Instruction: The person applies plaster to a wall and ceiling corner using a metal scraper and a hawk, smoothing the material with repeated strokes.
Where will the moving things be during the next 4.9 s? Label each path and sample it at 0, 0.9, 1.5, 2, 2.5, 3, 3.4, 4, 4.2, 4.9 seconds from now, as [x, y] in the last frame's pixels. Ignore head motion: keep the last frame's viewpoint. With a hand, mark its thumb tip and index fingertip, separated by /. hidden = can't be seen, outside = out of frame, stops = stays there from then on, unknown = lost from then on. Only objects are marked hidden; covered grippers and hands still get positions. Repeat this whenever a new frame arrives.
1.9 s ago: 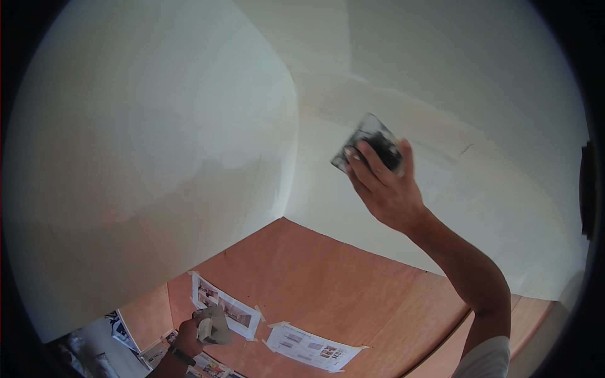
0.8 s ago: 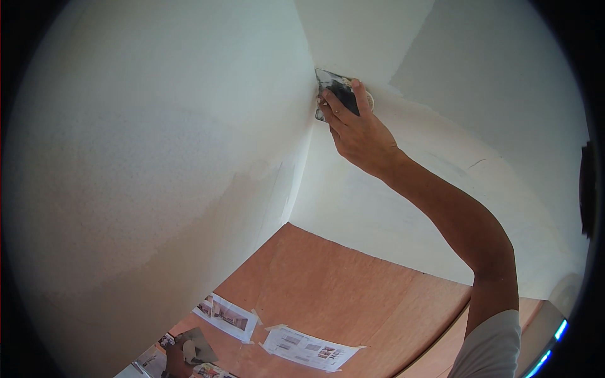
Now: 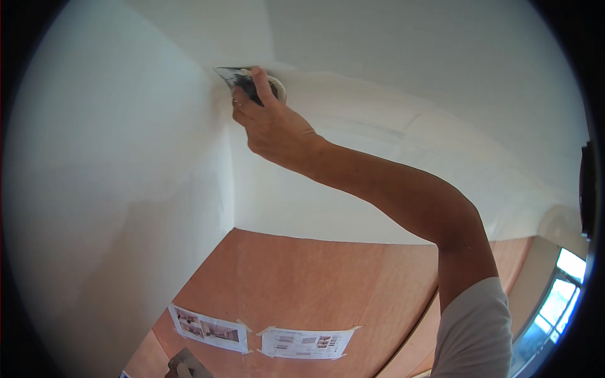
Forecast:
dark metal scraper with cream rounded edge: [250, 85] [464, 144] [441, 196] [268, 110] [241, 87] [272, 84] [393, 112] [487, 156] [505, 170] [383, 322]
plaster-covered metal scraper: [189, 366] [205, 348] [212, 355] [205, 372] outside [194, 376] [201, 372] [205, 364] [217, 361] [250, 355]
left hand: [192, 373]/[186, 359] [195, 349]/[202, 342] [203, 344]/[212, 337] [188, 366]/[194, 362] [179, 377]/[184, 372] outside/[187, 368] outside/[194, 362] [197, 359]/[202, 351] [214, 363]/[215, 349] [239, 351]/[248, 348]
right hand: [280, 126]/[272, 117] [454, 162]/[451, 153] [430, 213]/[428, 203] [275, 148]/[269, 139] [260, 124]/[255, 118] [291, 131]/[285, 120] [391, 148]/[388, 134] [480, 170]/[476, 163] [496, 182]/[493, 175] [408, 323]/[388, 311]

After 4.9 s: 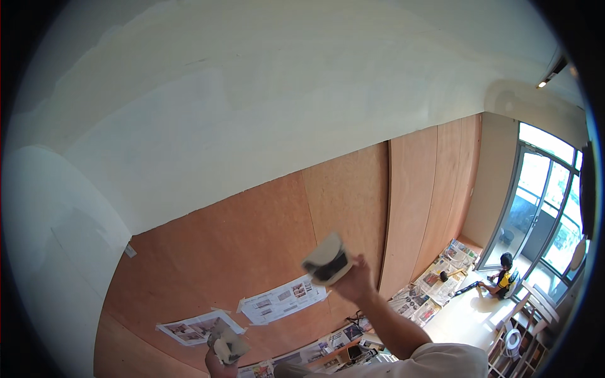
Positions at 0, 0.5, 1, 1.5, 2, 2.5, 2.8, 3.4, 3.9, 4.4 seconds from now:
dark metal scraper with cream rounded edge: [327, 261] [281, 309] [264, 316] [239, 321] [220, 351] [258, 342] [278, 351] [247, 344] [250, 330] [138, 244]
plaster-covered metal scraper: [227, 342] [239, 340] [228, 349] [221, 352] [210, 354] [219, 357] [215, 354] [213, 359] [214, 359] outside
left hand: [215, 343]/[221, 337] [225, 342]/[229, 333] [214, 356]/[216, 346] [204, 361]/[205, 348] [198, 356]/[202, 346] [201, 362]/[205, 351] [198, 360]/[202, 346] [199, 364]/[201, 353] [202, 372]/[203, 362] outside
right hand: [356, 253]/[327, 246] [313, 283]/[277, 290] [281, 288]/[259, 298] [263, 309]/[247, 307] [240, 356]/[221, 342] [273, 342]/[254, 336] [255, 331]/[253, 342] [240, 331]/[235, 339] [254, 317]/[251, 321] [147, 233]/[147, 221]

